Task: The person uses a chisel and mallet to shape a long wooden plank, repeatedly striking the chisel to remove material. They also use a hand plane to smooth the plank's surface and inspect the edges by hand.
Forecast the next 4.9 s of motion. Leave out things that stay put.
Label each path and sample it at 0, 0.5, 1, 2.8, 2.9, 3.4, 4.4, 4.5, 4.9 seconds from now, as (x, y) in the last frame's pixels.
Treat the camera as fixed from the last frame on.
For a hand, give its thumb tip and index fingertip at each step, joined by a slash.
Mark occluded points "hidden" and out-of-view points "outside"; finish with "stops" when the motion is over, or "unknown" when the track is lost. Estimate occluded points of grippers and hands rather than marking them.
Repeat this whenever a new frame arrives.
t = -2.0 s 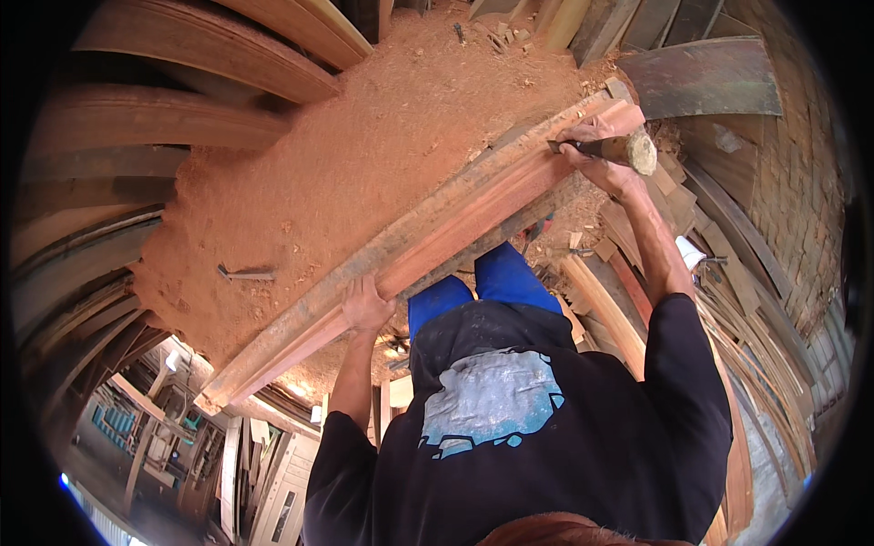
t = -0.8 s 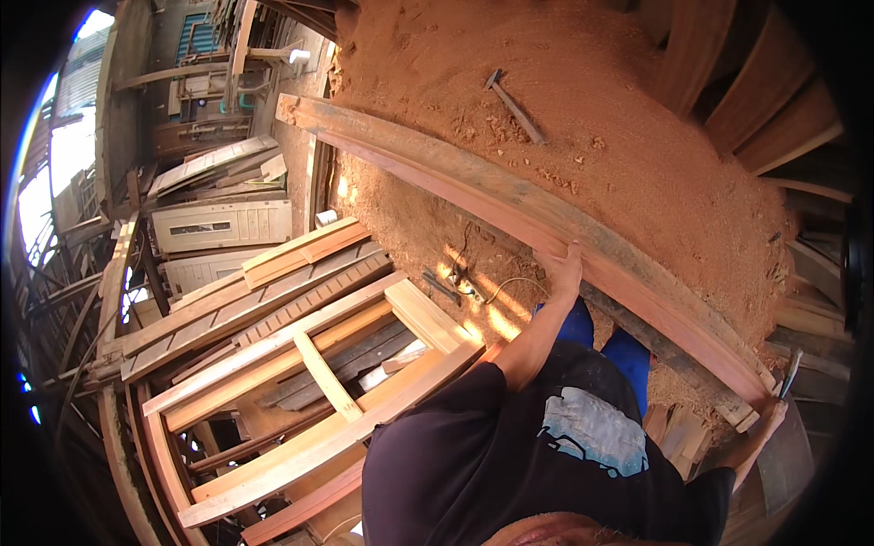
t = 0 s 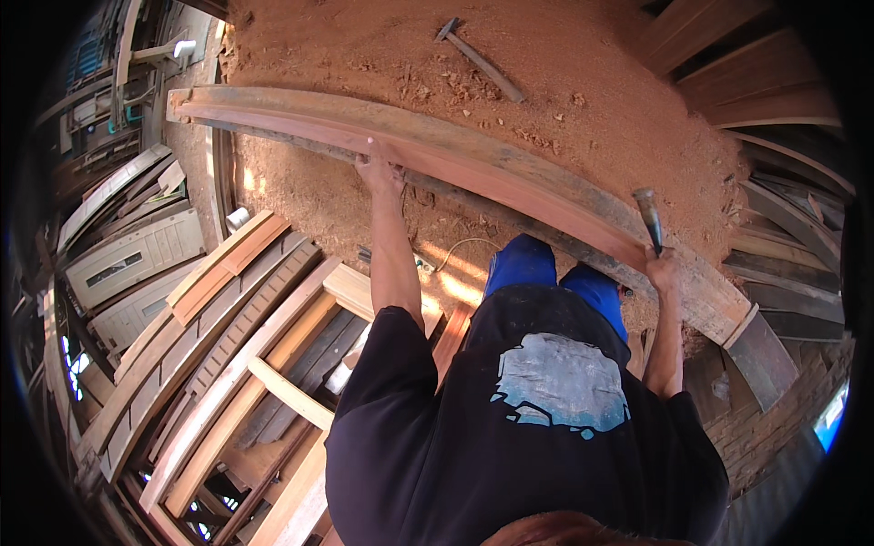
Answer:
long reddish wooden plank: (410, 157) (437, 175) stops
chisel with worn dark handle: (653, 229) (635, 191) (576, 248) (634, 283) (633, 280) (664, 293) (685, 298) (690, 344) (689, 266)
left hand: (377, 141)/(365, 144) (563, 191)/(526, 130) (586, 258)/(599, 242) (646, 295)/(661, 277) (642, 290)/(655, 272) (669, 304)/(682, 286) (685, 331)/(699, 314) (689, 354)/(708, 338) (607, 278)/(592, 259)
right hand: (649, 247)/(656, 257) (622, 209)/(627, 214) (543, 222)/(547, 200) (613, 240)/(617, 230) (608, 235)/(612, 225) (621, 233)/(622, 221) (668, 288)/(669, 281) (674, 301)/(675, 295) (680, 272)/(678, 269)

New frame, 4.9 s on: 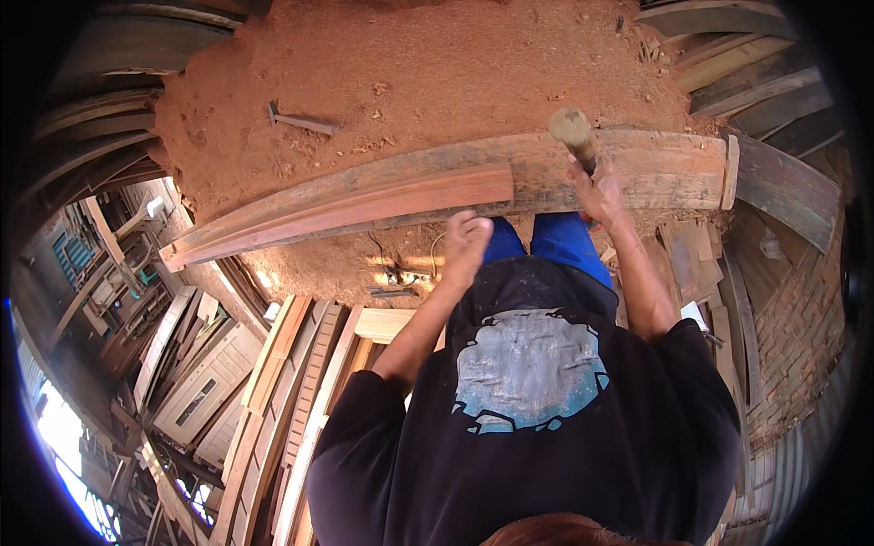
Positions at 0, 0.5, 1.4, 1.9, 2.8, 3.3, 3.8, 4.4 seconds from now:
long reddish wooden plank: (362, 206) (373, 210) (356, 223) (358, 209) (373, 206) (342, 197) (318, 205) (295, 207)
chisel with worn dark handle: (583, 150) (570, 141) (529, 143) (499, 139) (570, 124) (512, 114) (424, 160) (355, 152)
left hand: (487, 223)/(474, 212) (404, 204)/(397, 197) (396, 226)/(413, 205) (398, 217)/(417, 196) (446, 205)/(472, 179) (445, 213)/(452, 222) (385, 224)/(394, 228) (319, 240)/(329, 246)
right hand: (573, 164)/(575, 162) (565, 162)/(571, 167) (529, 165)/(540, 170) (504, 166)/(512, 160) (568, 147)/(582, 147) (514, 140)/(528, 137) (431, 177)/(447, 171) (365, 165)/(378, 151)

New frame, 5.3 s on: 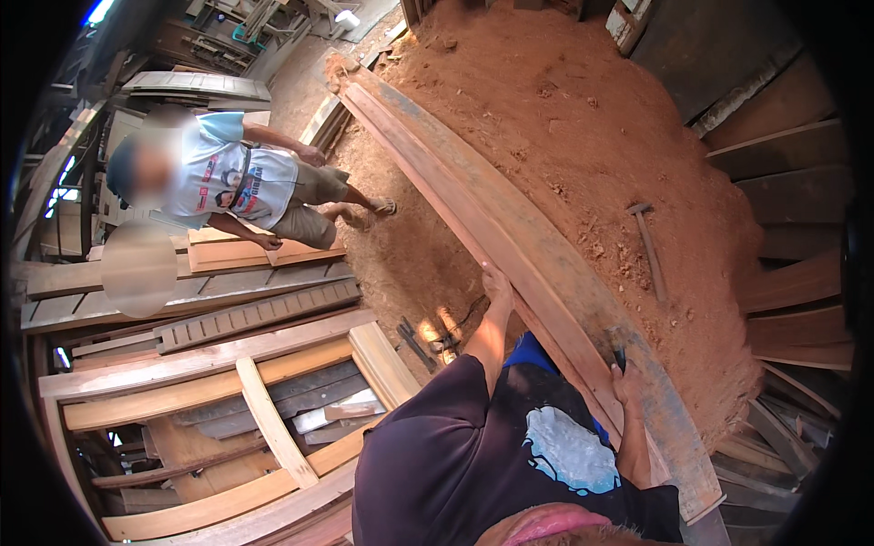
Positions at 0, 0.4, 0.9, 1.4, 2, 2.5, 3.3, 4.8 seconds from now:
long reddish wooden plank: (512, 266) (498, 265) (494, 253) (492, 269) (487, 258) (434, 243) (478, 116) (593, 335)
chisel with worn dark handle: (619, 355) (600, 345) (600, 340) (606, 373) (613, 384) (566, 341) (633, 263) (601, 403)
left hand: (485, 261)/(493, 268) (478, 268)/(494, 271) (461, 244)/(487, 237) (458, 262)/(488, 255) (453, 274)/(487, 262) (381, 220)/(425, 219) (411, 126)/(471, 111) (566, 274)/(552, 264)
right hand: (616, 366)/(625, 364) (584, 364)/(600, 361) (577, 364)/(600, 359) (574, 400)/(605, 396) (585, 419)/(614, 404) (537, 371)/(568, 361) (524, 280)/(533, 242) (615, 387)/(603, 373)

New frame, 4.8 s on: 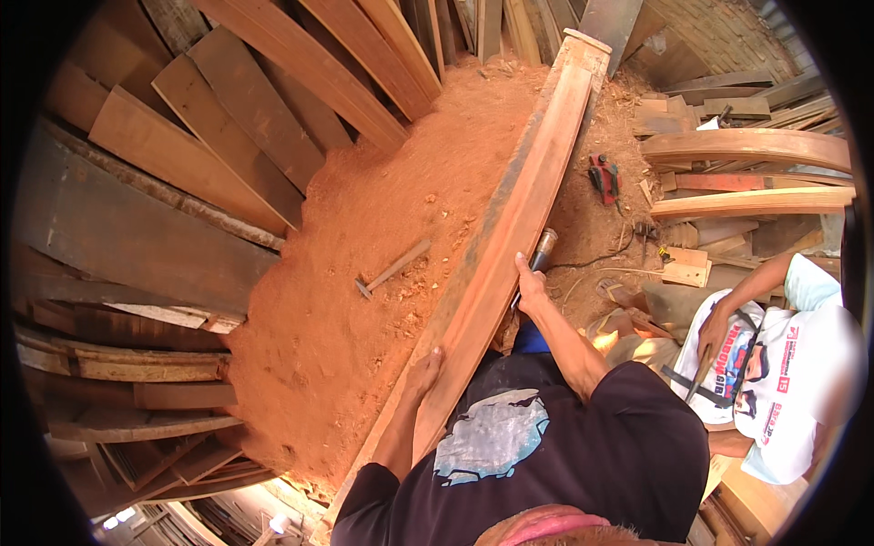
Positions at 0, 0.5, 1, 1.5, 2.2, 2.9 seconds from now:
long reddish wooden plank: (489, 280) (484, 319) (478, 344) (484, 324) (443, 277) (443, 277)
chisel with worn dark handle: (539, 257) (561, 196) (441, 287) (461, 297) (456, 326) (423, 382)
left hand: (437, 349)/(437, 355) (468, 331)/(438, 319) (446, 410)/(419, 387) (431, 394)/(418, 375) (470, 319)/(465, 305) (428, 396)/(414, 363)
right hand: (518, 254)/(513, 266) (543, 214)/(556, 233) (451, 304)/(462, 294) (467, 316)/(484, 312) (453, 349)/(463, 336) (542, 406)/(544, 405)

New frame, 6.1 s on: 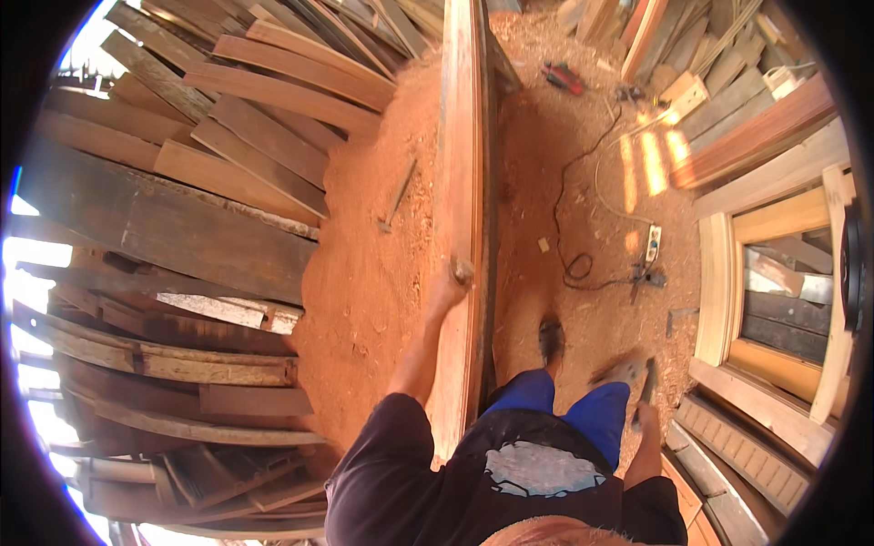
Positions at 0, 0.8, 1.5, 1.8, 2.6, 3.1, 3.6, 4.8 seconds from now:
chisel with worn dark handle: (463, 272) (464, 357) (464, 349) (455, 355) (446, 413) (425, 430) (415, 435) (400, 485)
dark hatchet-shaped mallet: (646, 389) (556, 469) (522, 514) (497, 498) (443, 504) (414, 528) outside outside
left hand: (472, 285)/(451, 261) (465, 375)/(449, 339) (462, 362)/(454, 338) (463, 374)/(451, 340) (452, 430)/(446, 405) (436, 448)/(432, 424) (430, 445)/(426, 431) (382, 469)/(388, 467)
right hand: (641, 400)/(637, 409) (550, 469)/(558, 467) (539, 474)/(536, 475) (517, 458)/(513, 463) (462, 469)/(462, 473) (440, 496)/(444, 493) (433, 522)/(439, 524) (443, 516)/(447, 518)

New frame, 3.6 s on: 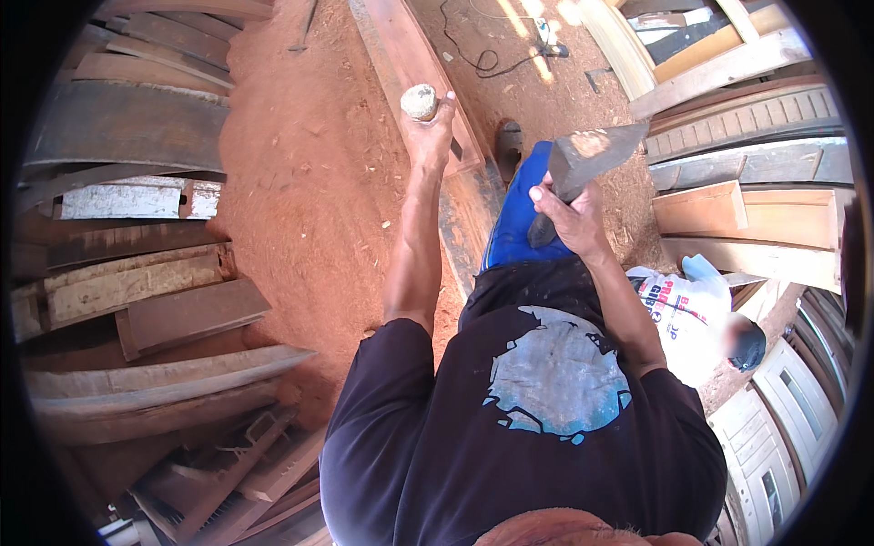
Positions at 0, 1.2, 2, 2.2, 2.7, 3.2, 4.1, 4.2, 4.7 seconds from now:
chisel with worn dark handle: (422, 105) (447, 116) (446, 124) (447, 127) (428, 130) (430, 110) (438, 97) stops
dark hatchet-shaped mallet: (574, 171) (584, 169) (584, 169) (585, 164) (582, 173) (594, 187) (581, 169) stops
left hand: (450, 95)/(433, 91) (412, 64)/(416, 77) (375, 68)/(392, 78) (378, 71)/(395, 82) (355, 81)/(379, 90) (406, 70)/(408, 70) (459, 85)/(455, 86) (460, 84)/(454, 85) (466, 81)/(459, 86)
right hand: (537, 184)/(547, 183) (540, 179)/(548, 177) (538, 188)/(545, 183) (541, 185)/(547, 179) (538, 193)/(547, 185) (547, 204)/(561, 190) (539, 191)/(551, 173) stops

